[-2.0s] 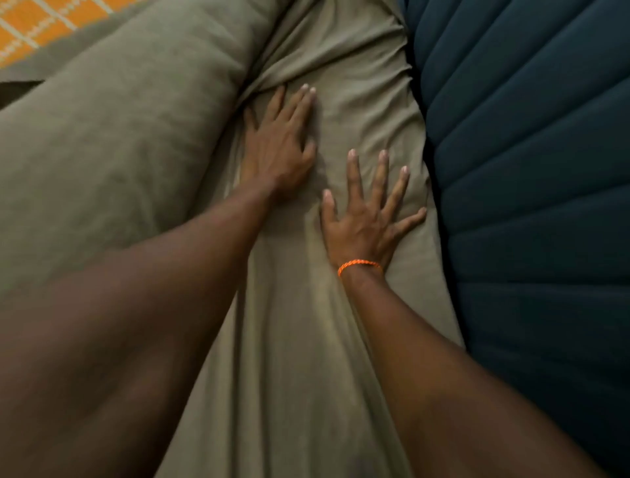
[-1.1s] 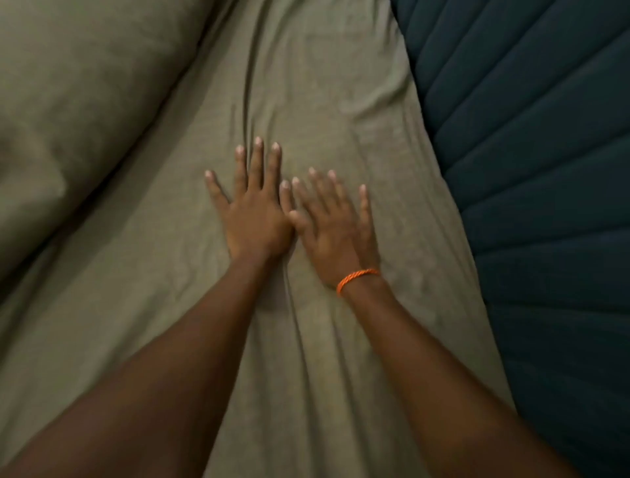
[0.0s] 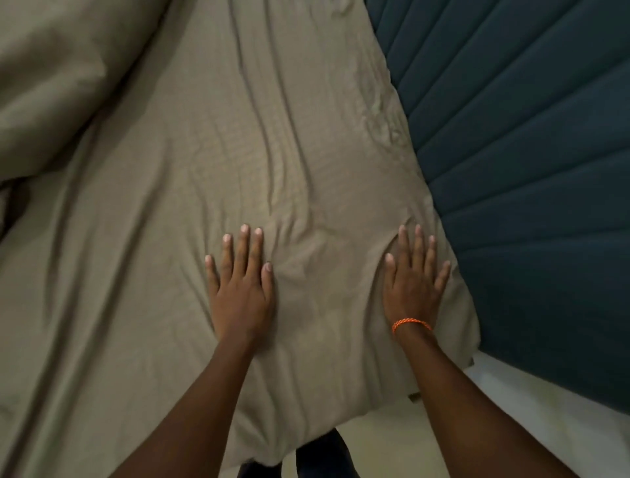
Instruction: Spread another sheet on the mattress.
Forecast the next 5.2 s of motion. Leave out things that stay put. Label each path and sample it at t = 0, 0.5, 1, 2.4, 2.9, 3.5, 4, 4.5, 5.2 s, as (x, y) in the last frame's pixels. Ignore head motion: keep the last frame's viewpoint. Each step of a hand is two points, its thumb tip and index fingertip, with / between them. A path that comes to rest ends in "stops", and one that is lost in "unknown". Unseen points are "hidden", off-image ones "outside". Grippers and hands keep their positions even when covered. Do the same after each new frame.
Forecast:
grey-brown bed sheet: (217, 177) (185, 229) (187, 287) (122, 351) (52, 375) outside outside outside outside
left hand: (263, 268)/(251, 233) (229, 355)/(209, 317) (202, 398)/(200, 403) outside/(108, 456) unknown
right hand: (394, 258)/(412, 232) (412, 317)/(447, 304) (443, 392)/(430, 391) (225, 459)/(199, 456) unknown

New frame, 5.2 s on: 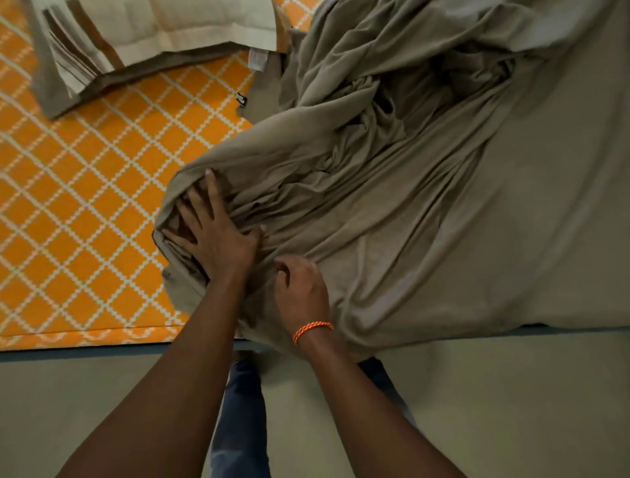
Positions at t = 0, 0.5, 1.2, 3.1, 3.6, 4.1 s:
grey-brown bed sheet: (423, 158) (315, 182) (230, 188) (87, 208) (132, 229) (243, 220)
left hand: (262, 225)/(207, 176) (94, 266)/(53, 214) (55, 243)/(32, 205) outside (67, 343)/(87, 344) (75, 392)/(92, 369)
right hand: (283, 270)/(276, 261) (110, 304)/(117, 308) (113, 259)/(113, 252) outside (128, 343)/(135, 325) (120, 407)/(130, 413)

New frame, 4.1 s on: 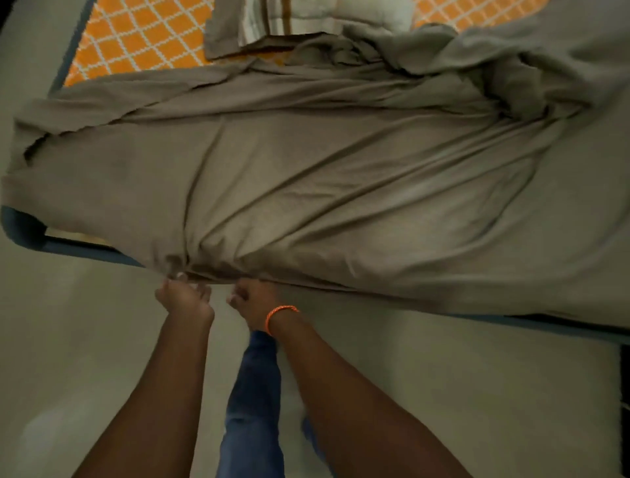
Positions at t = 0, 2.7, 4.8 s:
grey-brown bed sheet: (364, 168) (481, 209) (331, 169)
left hand: (175, 285)/(187, 272) (434, 283)/(438, 274) (283, 266)/(297, 263)
right hand: (229, 297)/(237, 304) (465, 299)/(458, 295) (344, 269)/(331, 273)

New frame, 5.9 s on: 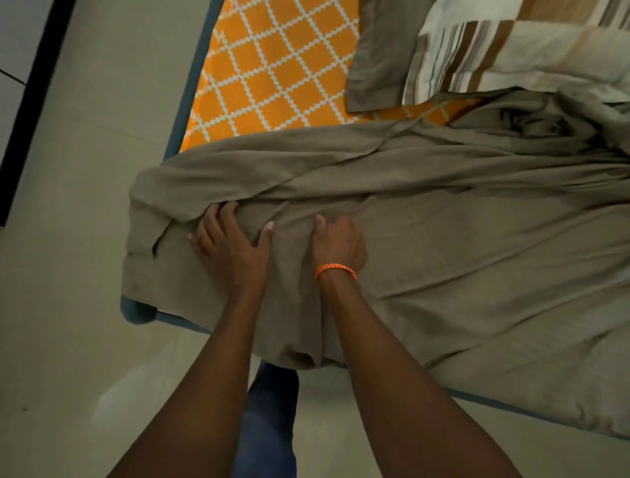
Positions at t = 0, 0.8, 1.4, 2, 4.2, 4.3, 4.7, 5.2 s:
grey-brown bed sheet: (423, 246) (408, 226) (398, 247) (426, 271) (373, 259) (369, 265) (337, 251) (310, 240)
left hand: (268, 223)/(236, 208) (210, 200)/(207, 206) (196, 204)/(193, 203) (159, 222)/(152, 210) (246, 293)/(257, 249) (252, 262)/(272, 228) (265, 198)/(278, 171) (155, 155)/(160, 147)
right hand: (324, 214)/(333, 227) (306, 254)/(305, 264) (246, 281)/(246, 277) (251, 299)/(267, 292) unknown

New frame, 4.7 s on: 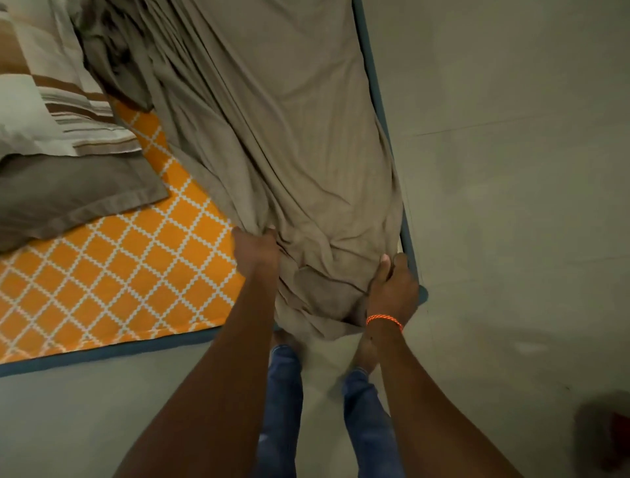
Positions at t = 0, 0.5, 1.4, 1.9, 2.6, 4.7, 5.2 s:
grey-brown bed sheet: (281, 138) (282, 163) (252, 194) (241, 196) (271, 139) hidden (277, 150)
left hand: (269, 225)/(243, 229) (275, 329)/(268, 332) (157, 308)/(164, 301) (176, 324)/(148, 300) (396, 201)/(406, 199) unknown
right hand: (391, 254)/(389, 268) (412, 276)/(417, 276) (214, 349)/(204, 339) (222, 338)/(210, 340) (402, 227)/(400, 239) unknown

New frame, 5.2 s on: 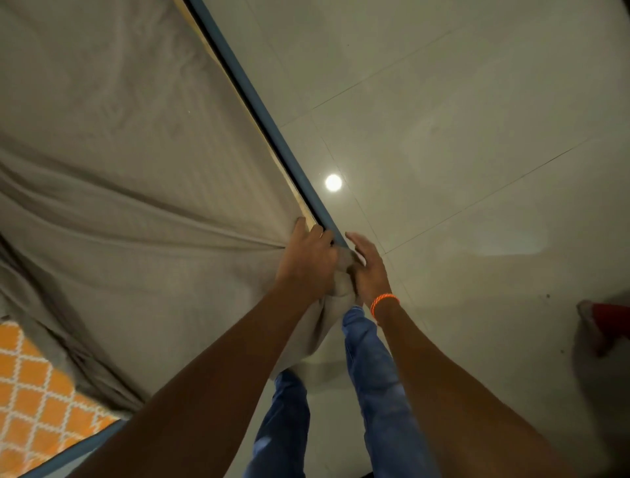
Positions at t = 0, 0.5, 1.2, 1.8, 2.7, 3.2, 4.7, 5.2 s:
grey-brown bed sheet: (138, 197) (133, 240) (139, 271) (152, 263) (142, 248) (149, 273) (134, 245) (124, 248)
left hand: (331, 260)/(328, 251) (308, 386)/(317, 365) (294, 382)/(279, 355) (334, 329)/(319, 304) (288, 318)/(281, 320) (247, 364)/(259, 350) (209, 384)/(203, 377) (204, 425)/(183, 400)
right hand: (355, 268)/(346, 244) (353, 290)/(361, 296) (305, 319)/(301, 299) (340, 312)/(320, 285) (306, 313)/(303, 324) (276, 338)/(285, 341) (251, 341)/(282, 334) (210, 412)/(191, 392)

